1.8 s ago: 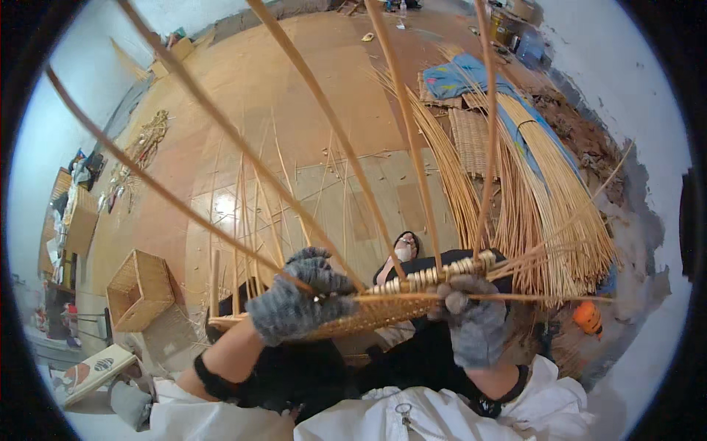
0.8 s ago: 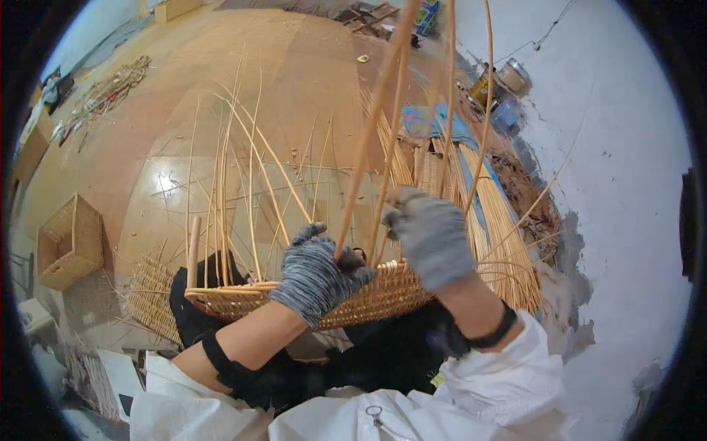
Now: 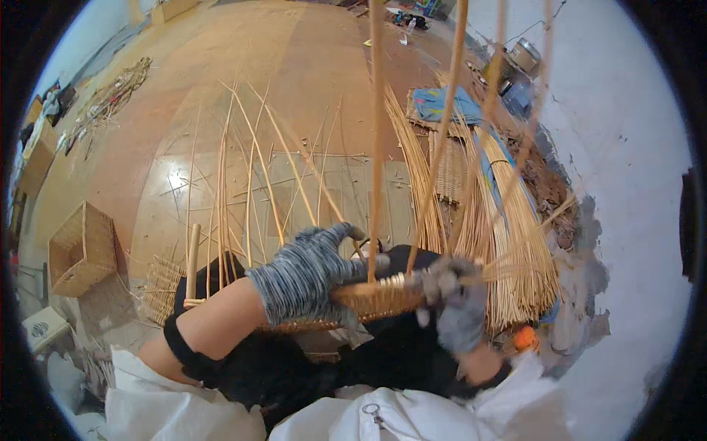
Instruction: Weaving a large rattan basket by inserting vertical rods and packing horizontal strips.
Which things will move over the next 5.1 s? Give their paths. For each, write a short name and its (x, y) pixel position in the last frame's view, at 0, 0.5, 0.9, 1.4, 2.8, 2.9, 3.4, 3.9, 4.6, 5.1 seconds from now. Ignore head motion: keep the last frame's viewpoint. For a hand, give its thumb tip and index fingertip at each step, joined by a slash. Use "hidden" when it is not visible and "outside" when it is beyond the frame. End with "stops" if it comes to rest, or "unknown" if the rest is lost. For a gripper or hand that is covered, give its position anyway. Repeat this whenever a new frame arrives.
large woven rattan basket with protruding rods: (348, 303) (387, 302) (391, 301) (388, 302) (421, 299) (418, 298) (391, 302) (355, 298) (437, 296) (432, 293)
left hand: (344, 305)/(373, 262) (403, 303)/(405, 282) (407, 296)/(399, 278) (411, 286)/(404, 254) (437, 296)/(429, 283) (439, 291)/(429, 279) (419, 270)/(416, 243) (392, 261)/(400, 240) (448, 267)/(447, 255) (442, 256)/(437, 248)
right hand: (453, 278)/(435, 272) (489, 300)/(497, 293) (493, 325)/(492, 312) (442, 218)/(449, 219) (507, 293)/(501, 283) (516, 315)/(506, 306) (448, 204)/(451, 204) (423, 226)/(428, 206) (494, 248)/(480, 241) (475, 256)/(471, 245)

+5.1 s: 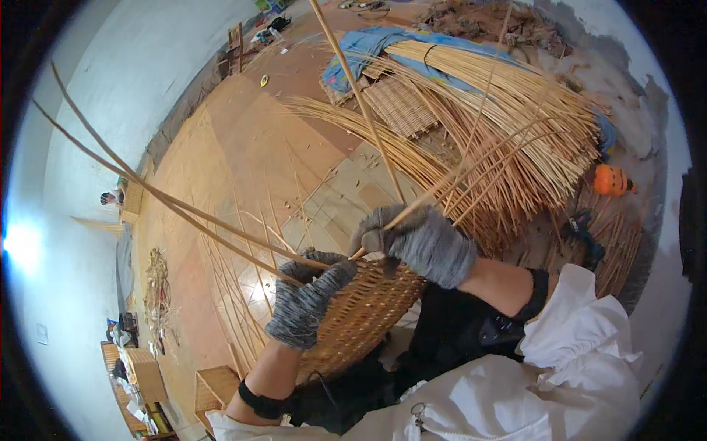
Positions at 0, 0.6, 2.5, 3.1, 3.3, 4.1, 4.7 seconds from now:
large woven rattan basket with protruding rods: (353, 314) (358, 315) (166, 368) (306, 327) (297, 330) (327, 315) (301, 345)
left hand: (348, 270)/(346, 262) (348, 286)/(336, 266) (113, 413)/(101, 389) (214, 369)/(205, 360) (218, 343)/(211, 333) (224, 357)/(225, 344) (264, 351)/(257, 320)
right hand: (367, 249)/(360, 240) (291, 243)/(292, 234) (285, 277)/(274, 243) (391, 283)/(389, 255) (548, 206)/(544, 205) (529, 248)/(529, 244) (193, 340)/(193, 305)

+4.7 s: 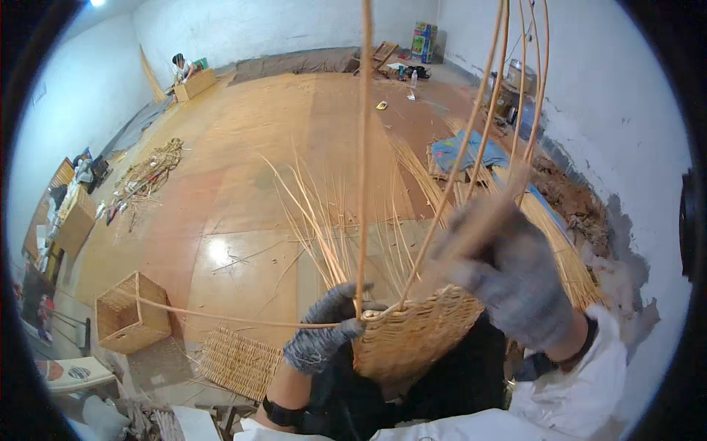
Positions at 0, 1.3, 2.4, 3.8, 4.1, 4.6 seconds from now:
large woven rattan basket with protruding rods: (414, 334) (424, 335) (421, 327) (404, 334) stops
short thick wooden stick: (475, 234) (354, 250) (344, 264) (318, 271) (318, 267) hidden
left hand: (364, 321)/(364, 288) (379, 334)/(380, 309) (371, 328)/(359, 322) (367, 317)/(355, 311) (369, 326)/(367, 291) (374, 321)/(376, 290)
right hand: (452, 268)/(457, 238) (380, 309)/(375, 301) (434, 317)/(427, 310) (359, 278)/(356, 272) (336, 256)/(339, 258) (296, 280)/(285, 273)

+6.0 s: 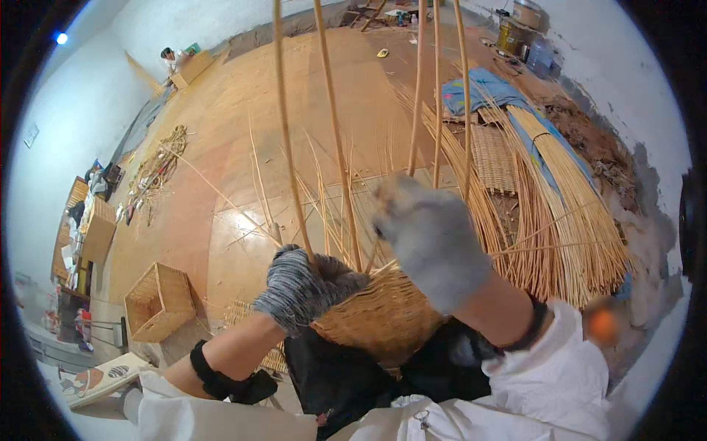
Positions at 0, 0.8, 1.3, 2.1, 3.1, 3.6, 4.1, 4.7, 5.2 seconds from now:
large woven rattan basket with protruding rods: (378, 314) (372, 312) (389, 314) (379, 314) (406, 307) (400, 309) (386, 306) (416, 300) (421, 296)
short thick wooden stick: (276, 235) (274, 248) (272, 256) (282, 237) (277, 257) (266, 260) (274, 242) (300, 238) (311, 238)
left hand: (361, 287)/(341, 280) (346, 309)/(344, 254) (373, 302)/(368, 288) (380, 275)/(382, 211) (410, 278)/(407, 269) (414, 265)/(400, 261) (389, 270)/(401, 212) (399, 294)/(413, 238) (424, 248)/(416, 247)
right hand: (391, 228)/(389, 227) (382, 220)/(371, 205) (465, 280)/(461, 266) (395, 241)/(397, 233) (481, 255)/(473, 249) (468, 249)/(462, 232) (413, 237)/(416, 238) (493, 227)/(474, 224) (478, 215)/(458, 212)

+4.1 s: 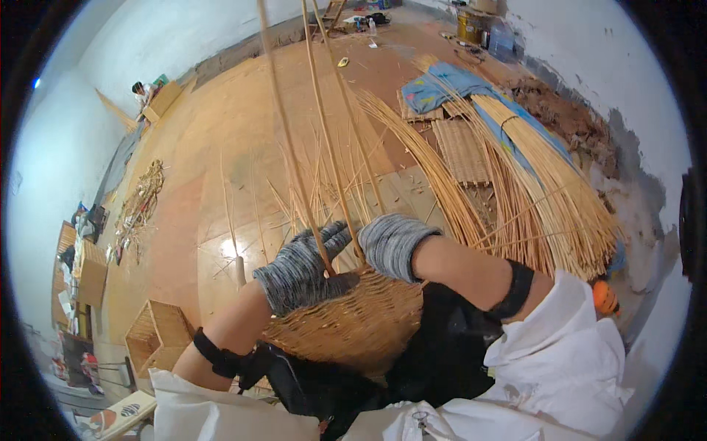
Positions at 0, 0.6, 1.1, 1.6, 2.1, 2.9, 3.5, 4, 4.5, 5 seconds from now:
large woven rattan basket with protruding rods: (351, 320) (374, 312) (379, 307) (372, 315) (375, 317) (369, 322) (352, 321) (325, 323) (340, 326) (346, 314)
short thick wooden stick: (240, 272) (254, 268) (262, 267) (271, 266) (249, 285) (252, 276) hidden hidden (442, 211) (416, 228)
left hand: (350, 285)/(353, 229) (361, 306)/(367, 252) (376, 260)/(371, 260) (377, 259)/(371, 258) (378, 269)/(370, 267) (374, 287)/(375, 261) (421, 259)/(412, 249) (189, 332)/(203, 303) (234, 336)/(243, 324) (247, 321)/(247, 310)
right hand: (367, 251)/(373, 251) (444, 230)/(426, 229) (429, 220)/(410, 220) (421, 271)/(417, 249) (348, 230)/(354, 227) (336, 207)/(328, 185) (474, 230)/(466, 229) (445, 258)/(444, 255) (379, 270)/(402, 249) (555, 289)/(556, 287)

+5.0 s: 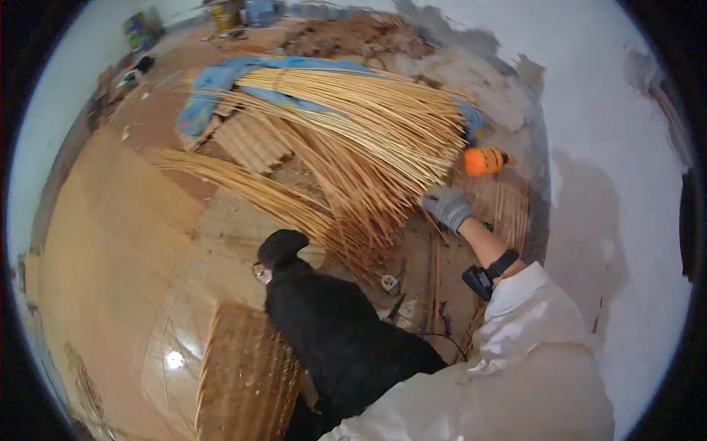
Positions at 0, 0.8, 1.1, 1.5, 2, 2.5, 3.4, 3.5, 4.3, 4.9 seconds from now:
large woven rattan basket with protruding rods: (249, 375) (258, 377) (248, 383) (234, 419) (236, 417) (232, 427) (222, 416) (226, 411) (232, 401) (234, 406)
short thick wooden stick: (217, 279) (238, 276) (231, 249) (182, 338) hidden hidden (166, 339) (175, 330) (187, 318) (188, 335)
short thick wooden stick: hidden (414, 226) (280, 237) (223, 257) (167, 393) (183, 397) (172, 422) (175, 420) (177, 430) (175, 410)
left hand: outside/(186, 431) outside outside/(205, 438) outside/(202, 423) (226, 432)/(208, 420) (219, 438)/(202, 421) outside/(211, 437) outside/(213, 438) outside (208, 419)/(201, 421)
right hand: (418, 206)/(419, 201) (410, 234)/(400, 234) (287, 239)/(284, 247) (228, 276)/(230, 270) (176, 411)/(180, 394) (208, 415)/(209, 405) (225, 428)/(228, 428) (237, 427)/(238, 426) (226, 428)/(224, 410) (208, 408)/(202, 401)

